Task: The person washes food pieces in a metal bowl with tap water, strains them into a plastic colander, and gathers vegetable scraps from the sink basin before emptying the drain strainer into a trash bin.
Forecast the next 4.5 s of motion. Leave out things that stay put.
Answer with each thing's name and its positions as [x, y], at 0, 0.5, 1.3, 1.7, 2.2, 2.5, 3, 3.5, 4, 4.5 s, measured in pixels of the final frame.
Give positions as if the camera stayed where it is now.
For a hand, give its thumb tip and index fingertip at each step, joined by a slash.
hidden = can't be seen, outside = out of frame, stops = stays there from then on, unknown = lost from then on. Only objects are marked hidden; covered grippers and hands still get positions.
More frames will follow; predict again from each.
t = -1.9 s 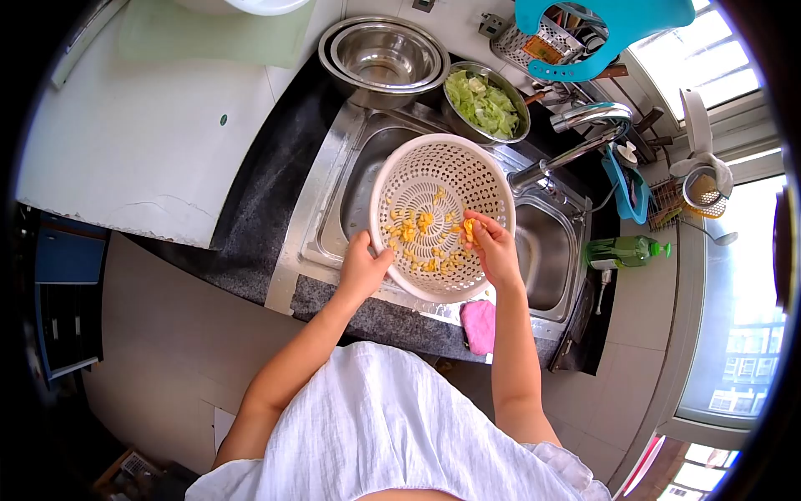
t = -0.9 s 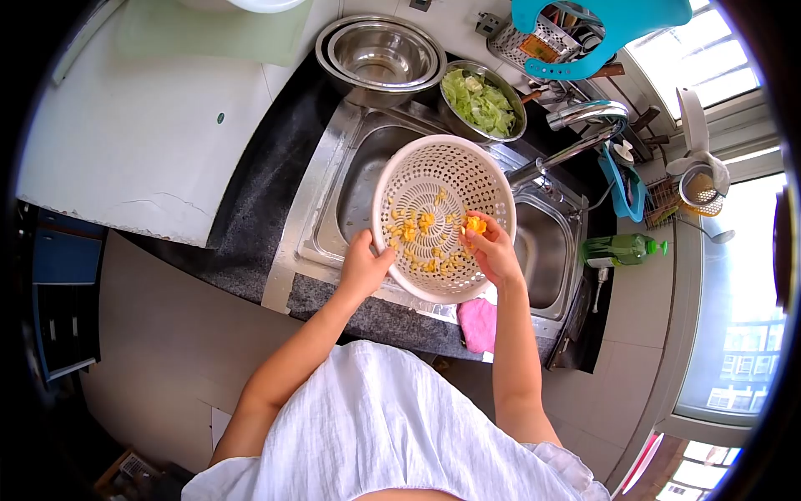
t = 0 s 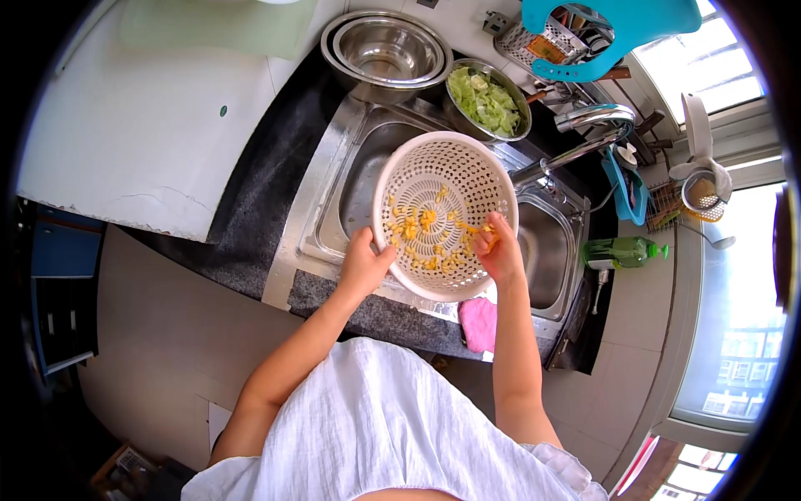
small clump of yellow scraps: [484, 230] [460, 226] [476, 241] [480, 241] [473, 245] [470, 250] [443, 223] [464, 233] stops
right hand: [496, 218]/[491, 220] [454, 231]/[459, 220] [473, 227]/[467, 225] [476, 221]/[471, 220] [467, 227]/[457, 229] [465, 225]/[456, 237] [434, 231]/[445, 219] [463, 222]/[458, 234] [470, 227]/[466, 234] [465, 236]/[466, 234]

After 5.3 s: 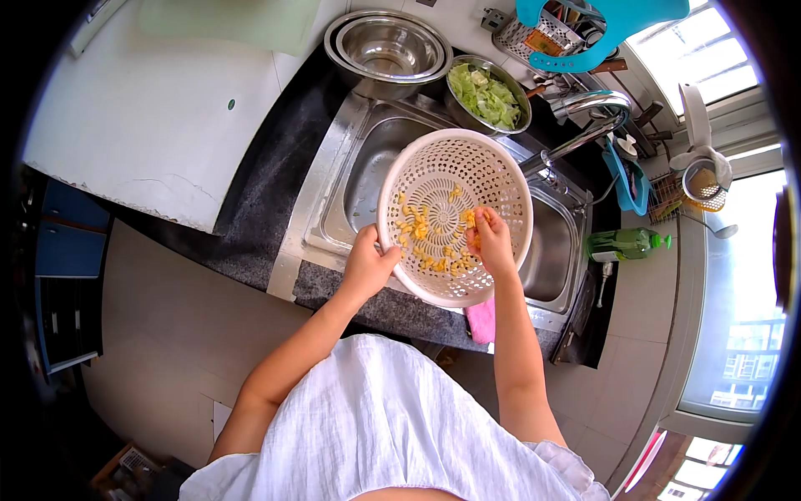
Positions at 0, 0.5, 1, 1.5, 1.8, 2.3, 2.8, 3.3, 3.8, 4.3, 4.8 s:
pale pink plastic colander: [456, 218] [454, 218] [458, 217] [458, 216] [456, 216] [454, 215] [453, 213] [453, 212] [455, 213] [472, 224] [488, 234]
loose yellow food pieces: [431, 238] [429, 238] [435, 237] [434, 237] [433, 237] [432, 236] [431, 234] [431, 234] [432, 238] [456, 245] [471, 252]
small clump of yellow scraps: [473, 230] [468, 230] [472, 228] [481, 236] [483, 235] [481, 234] [478, 230] [474, 226] [484, 224] [566, 373] hidden
left hand: [397, 248]/[392, 239] [398, 248]/[393, 239] [402, 248]/[397, 238] [400, 245]/[395, 236] [399, 245]/[393, 236] [398, 245]/[393, 235] [397, 244]/[392, 234] [397, 244]/[392, 234] [398, 244]/[395, 231] [410, 240]/[407, 227] [425, 250]/[422, 236]
right hand: [478, 211]/[469, 215] [467, 212]/[465, 219] [469, 228]/[466, 221] [480, 223]/[476, 227] [484, 219]/[482, 225] [478, 210]/[476, 221] [466, 209]/[468, 212] [468, 215]/[467, 210] [507, 205]/[481, 203] [564, 372]/[574, 362] [519, 291]/[524, 279]

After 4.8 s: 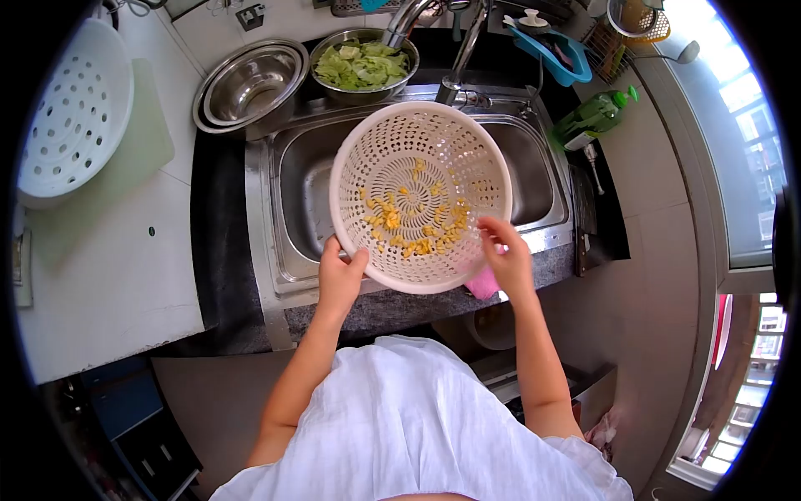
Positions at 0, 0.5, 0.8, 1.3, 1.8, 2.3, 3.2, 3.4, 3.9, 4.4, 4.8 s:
pale pink plastic colander: [421, 197] [408, 203] [410, 201] [411, 206] [406, 207] [406, 206] [415, 208] stops
loose yellow food pieces: [413, 224] [390, 234] [392, 234] [394, 237] [390, 237] [391, 236] [397, 238] [394, 237] [400, 234] stops
small clump of yellow scraps: [392, 219] [401, 215] [408, 214] [420, 220] [416, 223] [426, 223] [409, 200] [406, 216] [428, 202] [443, 207] [443, 207]
right hand: [483, 235]/[481, 220] [409, 215]/[399, 207] [414, 209]/[407, 205] [418, 212]/[414, 219] [413, 222]/[415, 225] [424, 206]/[416, 218] [406, 202]/[407, 194] [401, 221]/[402, 213] [427, 206]/[429, 201] [450, 196]/[448, 197] [439, 205]/[441, 201]

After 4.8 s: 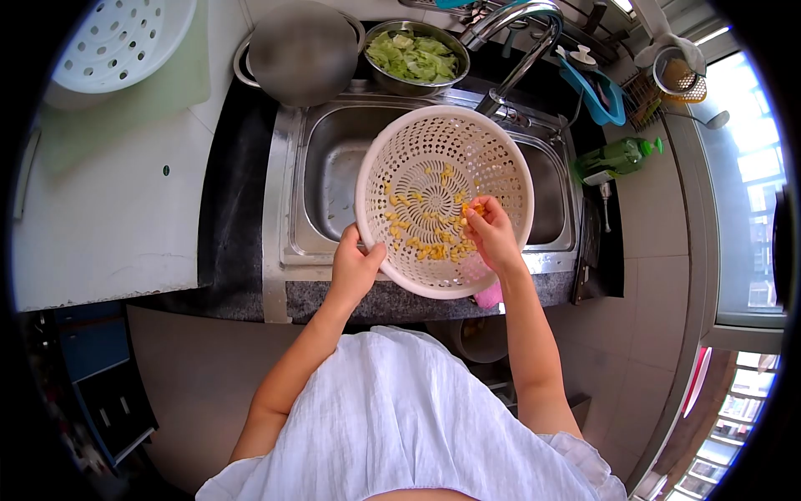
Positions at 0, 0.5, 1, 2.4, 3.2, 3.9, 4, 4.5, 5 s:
pale pink plastic colander: [444, 202] [444, 203] [453, 204] [402, 155] [404, 139] [275, 187] [261, 192] [252, 200] [254, 172]
small steel bowl: [300, 54] [300, 54] [300, 54] [300, 54] [300, 54] [300, 49] [300, 50] [298, 32] [410, 168]
loose yellow food pieces: [429, 229] [431, 231] [435, 230] [391, 189] [397, 173] [305, 219] [298, 222] [291, 224] [272, 204]
small clump of yellow scraps: [472, 212] [483, 221] [574, 285] hidden hidden hidden hidden hidden hidden
left hand: [383, 245]/[376, 224] [383, 246]/[377, 226] [385, 240]/[383, 225] [356, 215]/[342, 198] [364, 199]/[352, 187] [251, 276]/[236, 267] [238, 287]/[224, 276] [227, 312]/[213, 298] [218, 305]/[200, 284]
right hand: [469, 209]/[470, 206] [487, 211]/[479, 208] [593, 284]/[588, 285] [528, 123]/[528, 128] [531, 123]/[531, 128] [296, 92]/[309, 78] [292, 96]/[305, 81] [305, 61]/[305, 56] [429, 227]/[427, 223]

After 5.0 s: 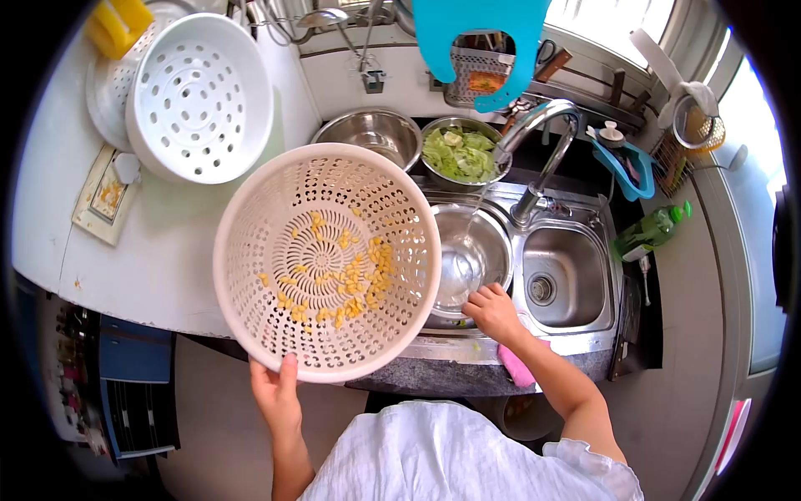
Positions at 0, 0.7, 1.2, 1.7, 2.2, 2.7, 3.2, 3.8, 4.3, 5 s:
pale pink plastic colander: [327, 262] [440, 247] [476, 253] [490, 267] [486, 270] [539, 280] [589, 286] [576, 270] [616, 282] [651, 303]
loose yellow food pieces: [338, 283] [409, 266] hidden hidden hidden [437, 280] stops
left hand: [288, 358]/[273, 339] [422, 307]/[413, 306] [460, 322]/[452, 307] [415, 300]/[410, 293] [399, 303]/[395, 296] [398, 301]/[395, 294] [415, 299]/[413, 291] [422, 286]/[410, 271] [435, 300]/[432, 286] [405, 286]/[402, 275]
right hand: [471, 314]/[470, 310] [458, 281]/[457, 271] [472, 265]/[471, 255] [521, 275]/[517, 262] [517, 280]/[516, 266] [575, 295]/[572, 276] [587, 337]/[583, 325] [573, 324]/[568, 321] [632, 348]/[629, 329] [614, 337]/[620, 328]

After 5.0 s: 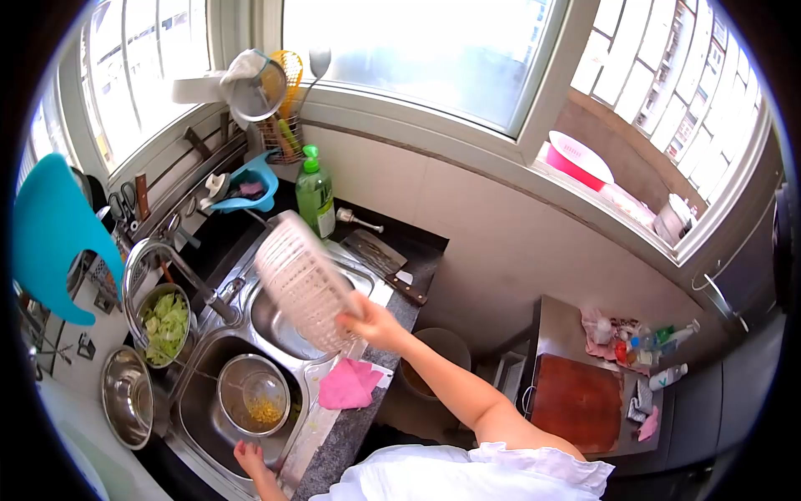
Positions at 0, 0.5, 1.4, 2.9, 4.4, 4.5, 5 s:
pale pink plastic colander: [308, 283] [300, 304] [276, 317] stops
small steel bowl: [254, 395] [256, 393] [203, 388] [190, 377] stops
loose yellow food pieces: [263, 410] [264, 412] [224, 408] [223, 390] [224, 393] [220, 394] [227, 394]
left hand: [248, 443]/[240, 439] [262, 422]/[262, 420] [216, 427]/[210, 423] [207, 413]/[200, 412] stops
right hand: [340, 320]/[337, 307] [342, 355]/[322, 337] [211, 397]/[192, 397] [189, 381]/[204, 377] [189, 383]/[198, 376] [196, 381]/[192, 368] [216, 385]/[219, 381]

